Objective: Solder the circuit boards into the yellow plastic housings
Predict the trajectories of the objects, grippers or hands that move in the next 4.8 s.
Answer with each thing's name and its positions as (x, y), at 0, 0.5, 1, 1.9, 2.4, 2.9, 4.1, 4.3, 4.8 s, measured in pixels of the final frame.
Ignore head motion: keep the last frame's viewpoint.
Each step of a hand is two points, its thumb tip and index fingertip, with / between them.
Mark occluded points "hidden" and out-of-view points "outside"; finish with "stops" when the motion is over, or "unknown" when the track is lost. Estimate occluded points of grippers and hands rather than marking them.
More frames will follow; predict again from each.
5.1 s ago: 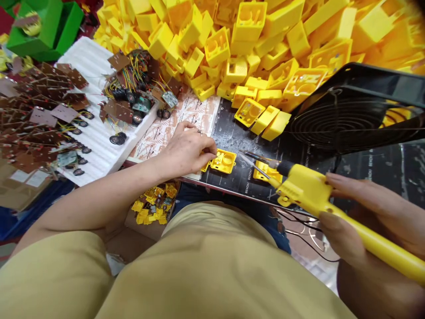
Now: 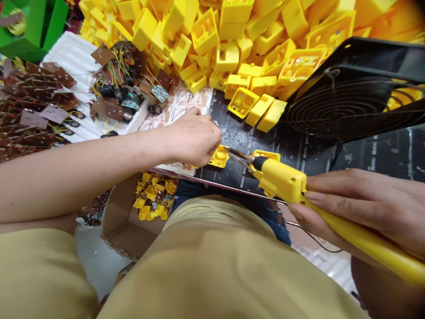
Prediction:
yellow soldering gun: (289, 184) (285, 179) (286, 179) (276, 175) (310, 173) (350, 171) (283, 148) stops
yellow plastic housing: (218, 157) (217, 157) (216, 156) (216, 155) (216, 154) (217, 155) (211, 141) (218, 139) (224, 169)
yellow plastic housing: (266, 159) (266, 159) (266, 159) (266, 159) (266, 159) (266, 159) (250, 163) (248, 163) (248, 167)
left hand: (205, 151)/(201, 154) (207, 147)/(206, 149) (207, 144)/(206, 148) (204, 143)/(204, 148) (204, 143)/(204, 149) (212, 169)/(220, 147) (197, 152)/(197, 134) (221, 159)/(219, 122) (185, 139)/(207, 125)
right hand: (292, 210)/(302, 208) (287, 196)/(293, 170) (285, 193)/(294, 172) (280, 191)/(287, 194) unknown

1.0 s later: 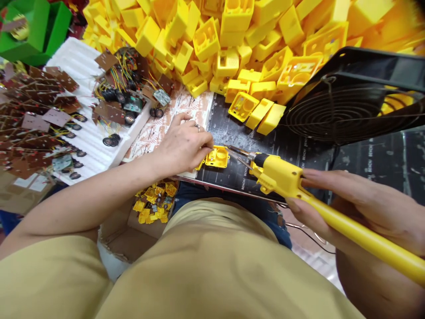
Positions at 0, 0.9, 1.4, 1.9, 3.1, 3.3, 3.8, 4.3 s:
yellow soldering gun: (287, 180) (277, 177) (310, 174) (349, 172) (283, 150) (284, 149) (281, 151) (245, 139)
yellow plastic housing: (217, 158) (217, 157) (217, 157) (218, 157) (212, 143) (218, 142) (225, 171) (228, 163)
left hand: (208, 146)/(207, 150) (205, 145)/(205, 151) (205, 146)/(205, 151) (213, 171)/(221, 149) (199, 154)/(198, 136) (222, 161)/(220, 124) (187, 142)/(208, 128) (205, 158)/(200, 133)
right hand: (286, 194)/(295, 173) (282, 193)/(289, 195) unknown

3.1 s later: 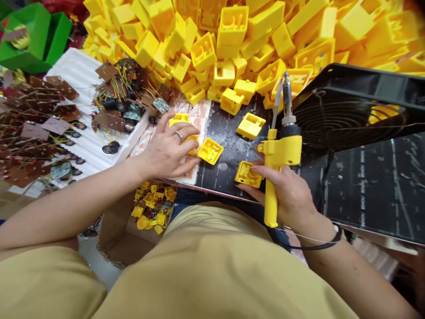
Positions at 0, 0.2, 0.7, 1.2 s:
yellow soldering gun: (278, 158) (279, 157) (276, 159) (242, 148)
yellow plastic housing: (210, 151) (216, 149) (223, 178) (226, 170)
left hand: (197, 161)/(196, 144) (220, 168)/(217, 133) (185, 150)/(206, 136) (203, 165)/(198, 140)
right hand: (243, 184)/(250, 169) (242, 183)/(251, 167) (248, 190)/(251, 173) (219, 180)/(219, 165)

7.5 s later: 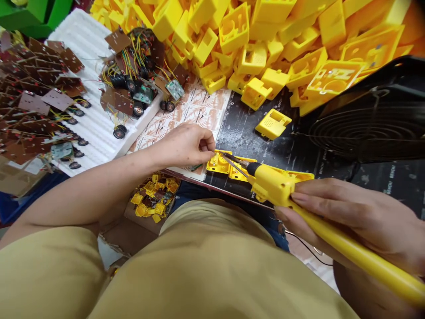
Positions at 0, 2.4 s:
yellow plastic housing: (300, 179) (268, 179)
left hand: (206, 154)/(209, 155) (177, 21)/(183, 30)

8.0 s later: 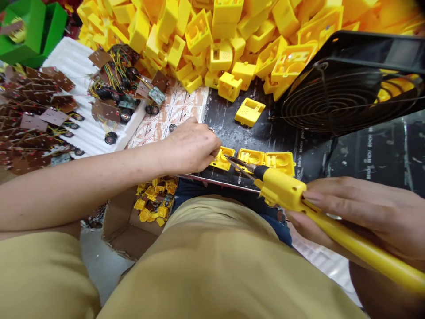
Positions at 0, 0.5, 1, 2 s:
yellow soldering gun: (289, 193) (316, 172) (341, 153) (270, 147)
yellow plastic housing: (251, 159) (251, 159) (251, 159) (221, 163)
yellow plastic housing: (280, 163) (280, 163) (275, 164) (240, 161)
left hand: (210, 153)/(207, 158) (221, 166)/(229, 146) (232, 143)/(251, 118) (218, 165)/(230, 146)

